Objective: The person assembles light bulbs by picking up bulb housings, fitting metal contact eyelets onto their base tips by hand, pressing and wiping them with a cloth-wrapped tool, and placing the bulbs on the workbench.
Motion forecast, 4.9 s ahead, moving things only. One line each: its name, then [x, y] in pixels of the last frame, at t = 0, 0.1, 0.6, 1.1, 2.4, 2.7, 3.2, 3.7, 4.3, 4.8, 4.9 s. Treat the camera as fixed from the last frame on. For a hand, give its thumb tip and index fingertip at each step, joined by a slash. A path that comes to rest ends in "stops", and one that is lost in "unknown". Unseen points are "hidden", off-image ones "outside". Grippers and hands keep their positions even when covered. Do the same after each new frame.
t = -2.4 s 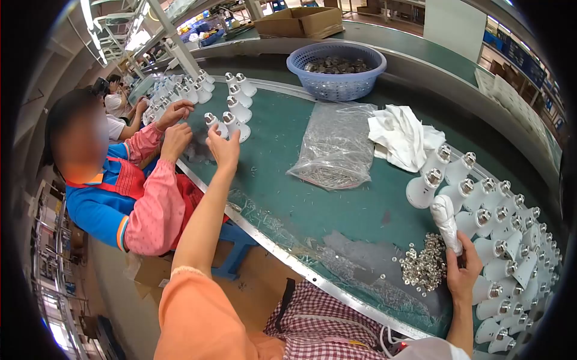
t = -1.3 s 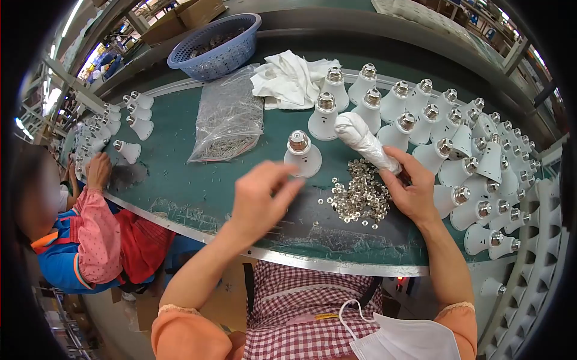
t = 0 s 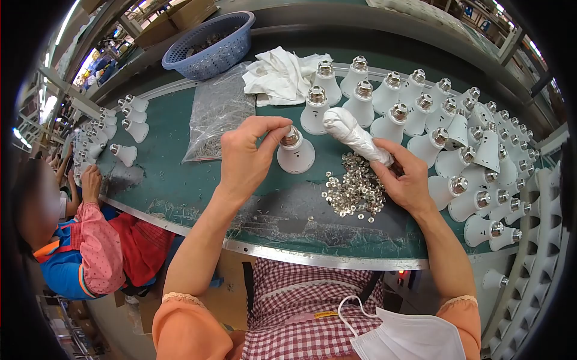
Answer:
white cloth-wrapped tool: [356, 137] [355, 137] [355, 138] [355, 138] [348, 133] [321, 112] [335, 133] [360, 147] [360, 146] [352, 147] [351, 148]
white bulb housing with metal base: [295, 152] [295, 152] [295, 152] [295, 152] [309, 160] [310, 161] [310, 161] [392, 96] [450, 125] stops
blue plastic basket of metal caps: [208, 46] [208, 46] [208, 46] [208, 46] [208, 46] [208, 46] [208, 46] [208, 46] [208, 46] [206, 55] [194, 60]
left hand: [283, 130]/[285, 122] [283, 131]/[285, 124] [283, 126]/[282, 121] [290, 137]/[293, 131] [307, 145]/[308, 141] [310, 158]/[308, 143] [313, 167]/[308, 147] [422, 50]/[430, 79] [349, 54]/[344, 35] [203, 71]/[193, 70] [193, 79]/[185, 76]

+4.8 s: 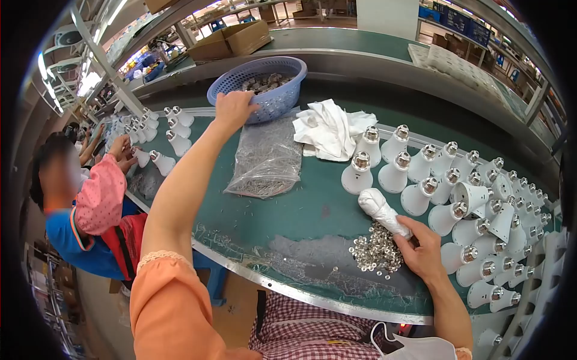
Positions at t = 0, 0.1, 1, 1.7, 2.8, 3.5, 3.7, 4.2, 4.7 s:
white cloth-wrapped tool: [384, 212] [384, 213] [386, 212] [388, 210] [396, 205] stops
white bulb housing with metal base: [179, 143] [179, 143] [188, 145] [333, 215] stops
blue plastic basket of metal caps: [258, 88] [246, 91] [232, 98] stops
left hand: [257, 108]/[247, 104] [247, 113]/[239, 108] [186, 138]/[177, 139] [332, 217]/[331, 195] [325, 231]/[328, 228] [380, 245]/[383, 242] [387, 246]/[388, 245] [380, 247]/[382, 248] [392, 251]/[395, 243]
right hand: [397, 238]/[401, 218] [397, 239]/[401, 219] [400, 235]/[403, 216] [400, 236]/[405, 217] [392, 249]/[397, 240] [402, 241]/[403, 241] [393, 248]/[394, 240] [411, 234]/[410, 239] [400, 245]/[399, 247]

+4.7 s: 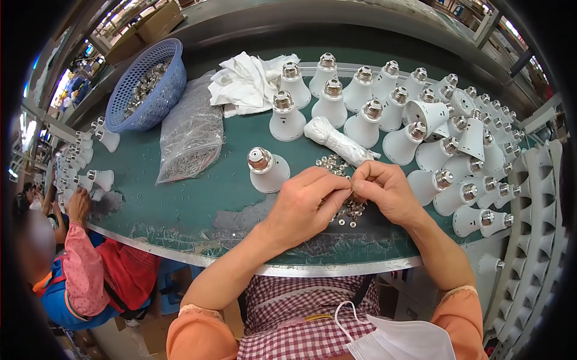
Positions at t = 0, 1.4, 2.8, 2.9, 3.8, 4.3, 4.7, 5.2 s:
left hand: [345, 195]/[345, 184] [336, 185]/[333, 179] [340, 189]/[339, 178] [339, 188]/[340, 177] [338, 188]/[340, 177] [340, 189]/[338, 179] stops
right hand: [353, 185]/[353, 189] [353, 183]/[354, 177] [350, 181]/[348, 183] stops

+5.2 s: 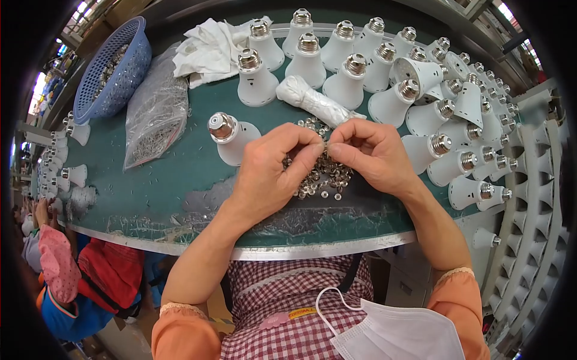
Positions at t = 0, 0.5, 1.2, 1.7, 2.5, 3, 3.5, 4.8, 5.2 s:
white bulb housing with metal base: [234, 139] [234, 139] [228, 140] [224, 142] [217, 144] [223, 146] [231, 147] stops
left hand: [316, 152]/[314, 143] [214, 138]/[196, 107] [237, 138]/[223, 114] [237, 136]/[222, 113] [216, 132]/[210, 108] [212, 111]/[234, 114] [206, 105]/[214, 96] [212, 73]/[210, 73] [206, 76]/[208, 74]
right hand: [331, 149]/[330, 149] [311, 136]/[316, 142] [218, 112]/[240, 113] [218, 113]/[236, 113] [221, 110]/[232, 105] [289, 127]/[297, 123] [256, 160]/[233, 118] [281, 129]/[276, 107] [292, 138]/[290, 118]

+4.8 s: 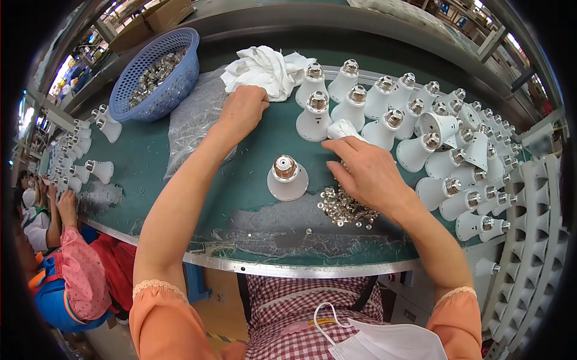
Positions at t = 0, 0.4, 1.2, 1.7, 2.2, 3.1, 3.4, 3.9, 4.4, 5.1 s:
left hand: [265, 103]/[262, 102] [259, 105]/[260, 103] [261, 105]/[260, 102] [267, 107]/[266, 102] [300, 100]/[295, 112] [327, 203]/[341, 181] [323, 202]/[339, 184] [324, 215]/[326, 215] [280, 169]/[268, 145] [295, 175]/[282, 153]
right hand: [333, 167]/[331, 148] [342, 175]/[342, 159] [348, 174]/[346, 160] [345, 173]/[343, 159] [351, 176]/[347, 153] [370, 231]/[367, 223] [359, 226]/[365, 222] [354, 226]/[355, 222] [320, 161]/[330, 163] [295, 156]/[309, 157]

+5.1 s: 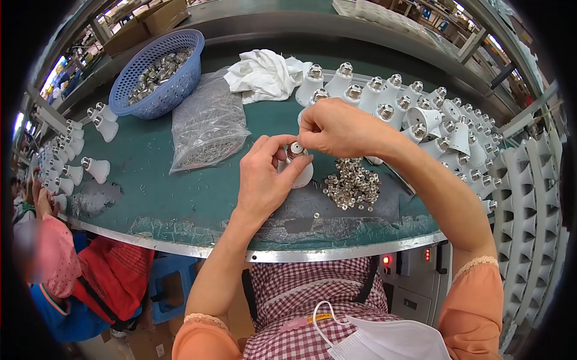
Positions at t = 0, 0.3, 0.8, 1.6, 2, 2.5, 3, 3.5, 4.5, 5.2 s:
white cloth-wrapped tool: [344, 135] [344, 135] [344, 135] [352, 136] [353, 136] [349, 140] [349, 138] [342, 139] [335, 115] [369, 115]
white bulb housing with metal base: [297, 165] [298, 167] [296, 168] [300, 165] [300, 165] [300, 165] [300, 165] [301, 166] [297, 166] [274, 93]
small metal contact eyelet: [316, 215] [316, 215] [316, 215] [316, 215] [309, 187] [297, 143] [297, 143] hidden hidden hidden
left hand: [306, 159]/[294, 141] [302, 160]/[296, 143] [298, 135]/[301, 143] [312, 214]/[313, 206] [303, 194]/[302, 189] [293, 145]/[292, 137] [296, 142]/[294, 144] [300, 141]/[302, 145] [301, 173]/[295, 148] [136, 119]/[115, 112]
right hand: [307, 141]/[318, 143] [306, 143]/[316, 141] [346, 144]/[352, 147] [376, 164]/[383, 150] [375, 157]/[382, 143] [372, 161]/[380, 145] [375, 161]/[381, 145] [379, 164]/[363, 160] [378, 156]/[373, 124] [388, 145]/[389, 123]

